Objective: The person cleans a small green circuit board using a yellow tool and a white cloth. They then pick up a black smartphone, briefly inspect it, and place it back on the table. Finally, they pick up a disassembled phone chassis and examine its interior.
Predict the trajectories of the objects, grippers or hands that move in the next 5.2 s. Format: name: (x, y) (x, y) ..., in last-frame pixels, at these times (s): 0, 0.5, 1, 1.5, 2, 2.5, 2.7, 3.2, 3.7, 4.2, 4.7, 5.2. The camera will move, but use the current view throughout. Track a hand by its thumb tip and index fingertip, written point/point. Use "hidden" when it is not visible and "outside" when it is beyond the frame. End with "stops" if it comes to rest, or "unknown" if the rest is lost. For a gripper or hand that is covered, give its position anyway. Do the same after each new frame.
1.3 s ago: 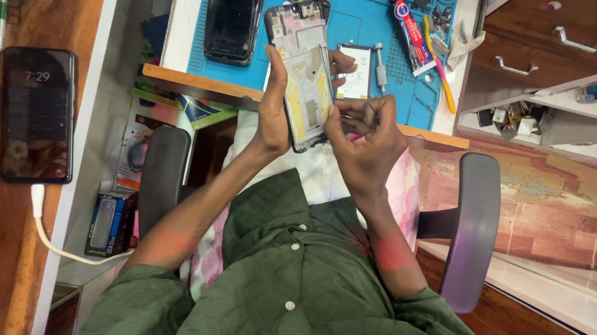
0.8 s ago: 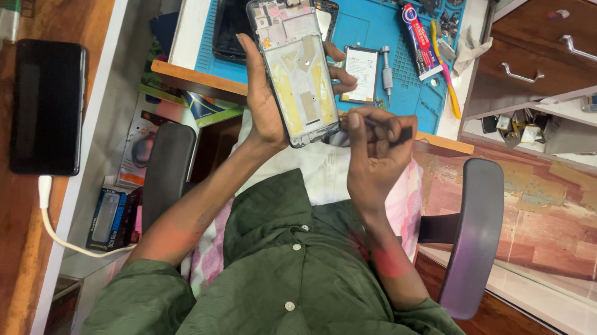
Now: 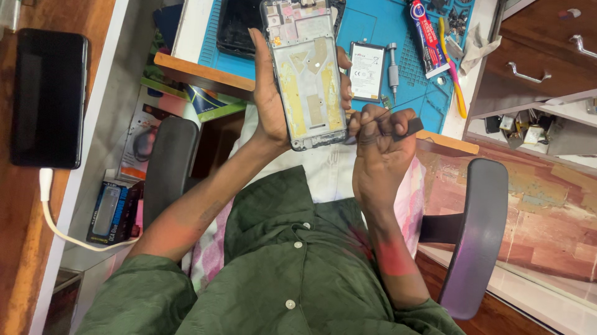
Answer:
disassembled phone chassis: (306, 74) (297, 72) (261, 49) (254, 42) (270, 45) (287, 59) (288, 61) (285, 57) (280, 48) (316, 68) (316, 85) (319, 93)
flat dark pry tool: (408, 128) (433, 113) (395, 31) hidden hidden hidden hidden hidden (412, 75) stops
yellow and pink toothbrush: (452, 69) (452, 69) (452, 69) (452, 69) (452, 69) (452, 69) (452, 69) (452, 69) (452, 69) (471, 53) (448, 57) (459, 57)
left hand: (243, 38)/(335, 57) (238, 31)/(327, 42) (193, 7)/(282, 13) outside/(274, 7) (203, 1)/(288, 3) (228, 14)/(318, 14) (229, 15)/(319, 16) (229, 11)/(314, 16) (228, 2)/(305, 5) (269, 21)/(347, 22) (270, 39)/(343, 28) (286, 54)/(329, 10)
right hand: (369, 119)/(393, 127) (389, 97)/(414, 107) (347, 40)/(376, 38) (336, 51)/(369, 45) (416, 23)/(404, 47) (411, 51)/(417, 67) (406, 54)/(413, 61) (423, 49)/(440, 34) (476, 59)/(491, 48) (462, 94)/(472, 85) (462, 104)/(465, 92) (447, 113)/(456, 96)

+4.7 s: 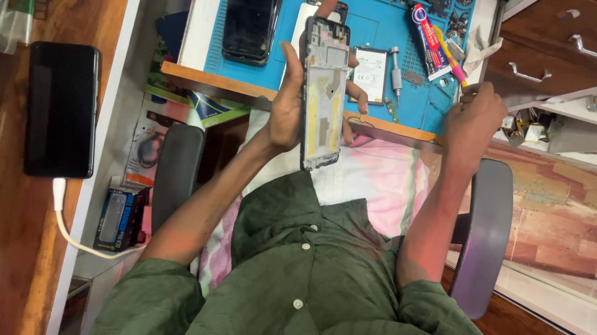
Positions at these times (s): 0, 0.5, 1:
disassembled phone chassis: (325, 93) (328, 101) (331, 115)
metal tweezers: hidden (450, 94) (449, 108)
left hand: (280, 50)/(350, 38) (297, 64)/(336, 21) (309, 48)/(376, 44)
right hand: (466, 108)/(469, 96) (452, 117)/(460, 100) (413, 139)/(431, 115)

